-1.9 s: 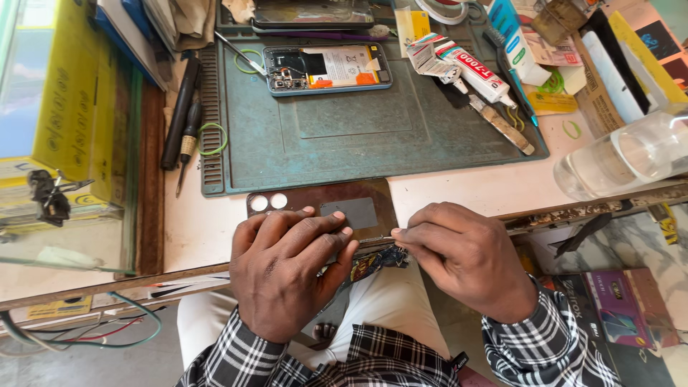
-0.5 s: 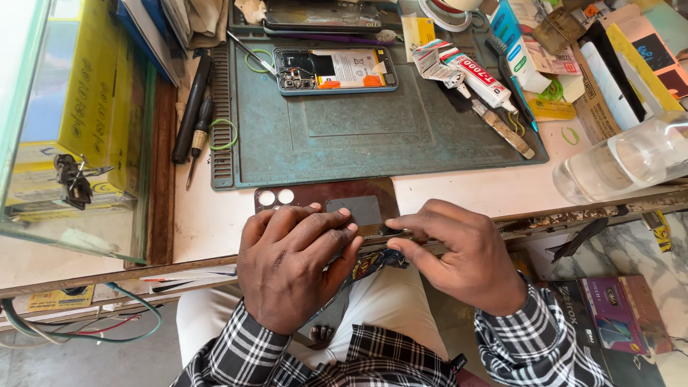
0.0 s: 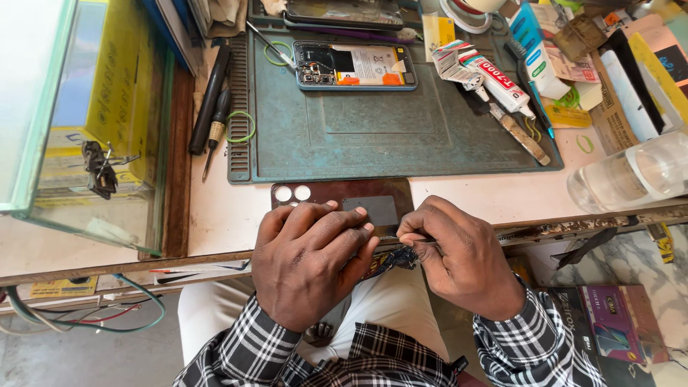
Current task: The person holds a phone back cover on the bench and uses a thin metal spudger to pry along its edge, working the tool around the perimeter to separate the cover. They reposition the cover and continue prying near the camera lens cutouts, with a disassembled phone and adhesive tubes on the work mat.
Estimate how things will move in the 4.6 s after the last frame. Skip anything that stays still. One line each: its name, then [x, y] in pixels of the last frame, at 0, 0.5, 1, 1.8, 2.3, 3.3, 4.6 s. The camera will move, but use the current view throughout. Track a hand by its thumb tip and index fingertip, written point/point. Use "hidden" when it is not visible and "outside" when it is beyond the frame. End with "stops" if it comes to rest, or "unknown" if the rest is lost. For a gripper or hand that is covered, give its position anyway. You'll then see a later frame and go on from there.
metal tweezers: hidden hidden hidden hidden hidden [475, 236] [451, 244]
maroon phone back cover: [342, 210] [340, 210] [343, 211] [346, 231] [334, 233] [336, 225] [345, 214]
left hand: [375, 243]/[364, 228] [374, 244]/[365, 227] [377, 249]/[364, 227] [365, 287]/[361, 240] [333, 278]/[325, 233] [337, 268]/[327, 233] [342, 250]/[334, 220]
right hand: [410, 239]/[411, 232] [413, 235]/[420, 235] [447, 241]/[453, 237] [409, 296]/[400, 286] [375, 354]/[363, 332] [479, 233]/[482, 221] [406, 252]/[421, 244]

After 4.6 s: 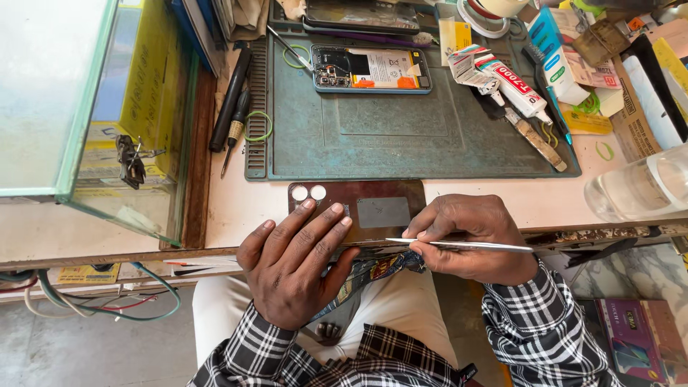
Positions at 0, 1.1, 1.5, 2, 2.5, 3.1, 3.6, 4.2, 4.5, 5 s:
metal tweezers: [460, 244] [432, 243] [425, 246] [426, 245] [427, 245] [434, 242] stops
right hand: [415, 251]/[430, 244] [392, 253]/[405, 246] [390, 255]/[398, 245] [390, 254]/[399, 244] [390, 253]/[402, 244] [394, 251]/[409, 245] [395, 251]/[412, 243] [395, 250]/[406, 241] stops

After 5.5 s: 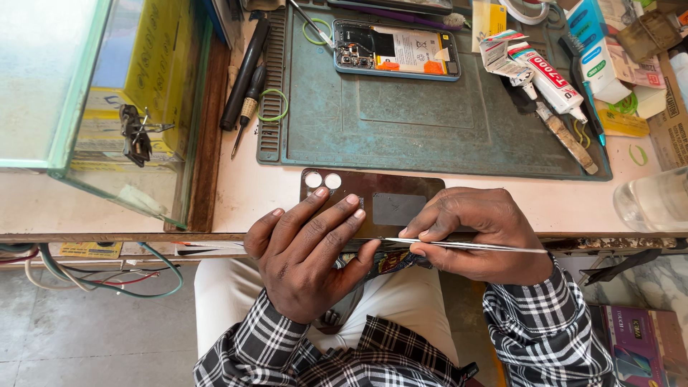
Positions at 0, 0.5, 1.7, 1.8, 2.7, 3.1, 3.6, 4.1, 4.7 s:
metal tweezers: [466, 245] [465, 245] [458, 250] [458, 251] [466, 249] [462, 250] [465, 246] [479, 246] [506, 280]
maroon phone back cover: [372, 203] [371, 203] [369, 206] [370, 205] [374, 206] [374, 207] [374, 207] [375, 210] [378, 220]
left hand: [371, 237]/[360, 211] [372, 239]/[360, 210] [369, 239]/[356, 212] [370, 239]/[358, 211] [373, 239]/[362, 213] [373, 240]/[360, 213] [373, 242]/[361, 212] [374, 245]/[364, 213] [430, 327]/[419, 314]
right hand: [419, 252]/[434, 246] [418, 253]/[431, 244] [414, 257]/[422, 245] [414, 257]/[422, 245] [418, 258]/[429, 247] [413, 261]/[424, 249] [416, 249]/[431, 247] [433, 254]/[450, 243] [473, 311]/[481, 287]

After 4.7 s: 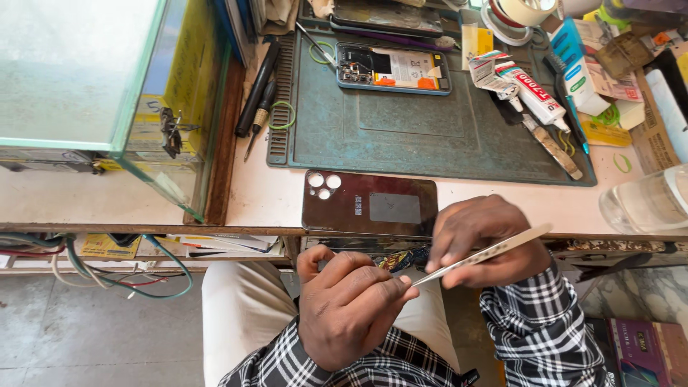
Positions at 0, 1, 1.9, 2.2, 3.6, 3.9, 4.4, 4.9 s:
metal tweezers: [480, 256] [383, 229] [367, 225] [366, 229] [365, 230] [367, 231] [369, 230] [371, 226]
maroon phone back cover: [370, 204] [344, 217] [330, 205] stops
left hand: [415, 296]/[405, 283] [299, 270]/[268, 215] [292, 243]/[267, 208] [292, 242]/[264, 210] [289, 234]/[270, 210] stops
right hand: [453, 283]/[459, 263] [341, 240]/[347, 230] [325, 237]/[337, 230] [324, 239]/[337, 232] [320, 237]/[336, 230] [322, 238]/[338, 232] [325, 238]/[339, 230] [328, 236]/[338, 225]

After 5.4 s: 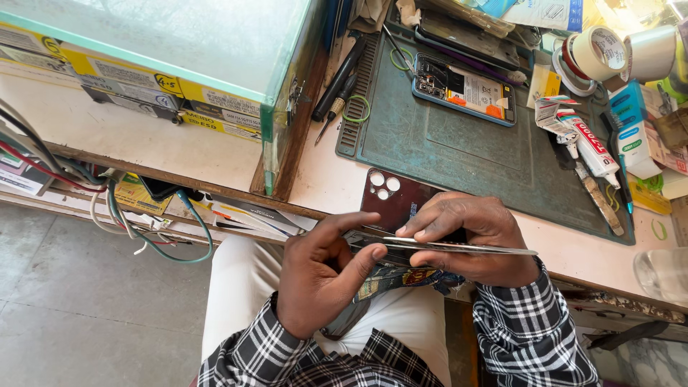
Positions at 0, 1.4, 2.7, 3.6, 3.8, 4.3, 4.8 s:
metal tweezers: [460, 247] [442, 239] [441, 244] stops
left hand: [377, 252]/[373, 219] [371, 232]/[362, 199] stops
right hand: [414, 266]/[420, 243] [401, 243]/[413, 232] [400, 241]/[417, 233] [396, 242]/[417, 235] [397, 242]/[414, 231] stops

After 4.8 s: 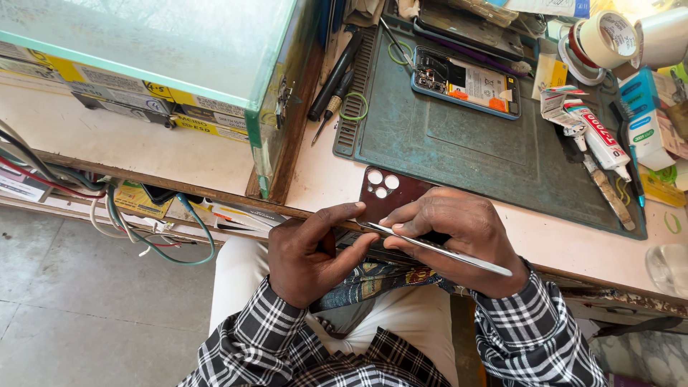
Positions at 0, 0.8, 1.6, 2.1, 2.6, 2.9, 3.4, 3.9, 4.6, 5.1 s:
metal tweezers: [436, 248] [439, 249] [442, 252] [456, 243] [466, 236] [468, 236] [472, 237] [473, 238] [484, 243] [442, 247]
maroon phone back cover: [417, 209] [417, 211] [422, 213] [425, 217] [427, 219] [427, 219] [427, 219] [427, 219] [427, 219] [417, 214]
left hand: [370, 238]/[358, 203] [368, 242]/[354, 207] [374, 242]/[361, 207] [378, 246]/[363, 208] [382, 246]/[375, 235] [384, 237]/[376, 228] [376, 230]/[363, 227] [359, 220]/[350, 223] [369, 261]/[352, 238] [368, 249]/[359, 203]
right hand: [392, 250]/[407, 237] [390, 254]/[406, 239] [393, 254]/[405, 240] [404, 253]/[411, 238] [413, 249]/[421, 234] [418, 250]/[422, 235] [416, 249]/[423, 233] [417, 249]/[423, 237] [425, 233]/[435, 217] [400, 244]/[393, 221]

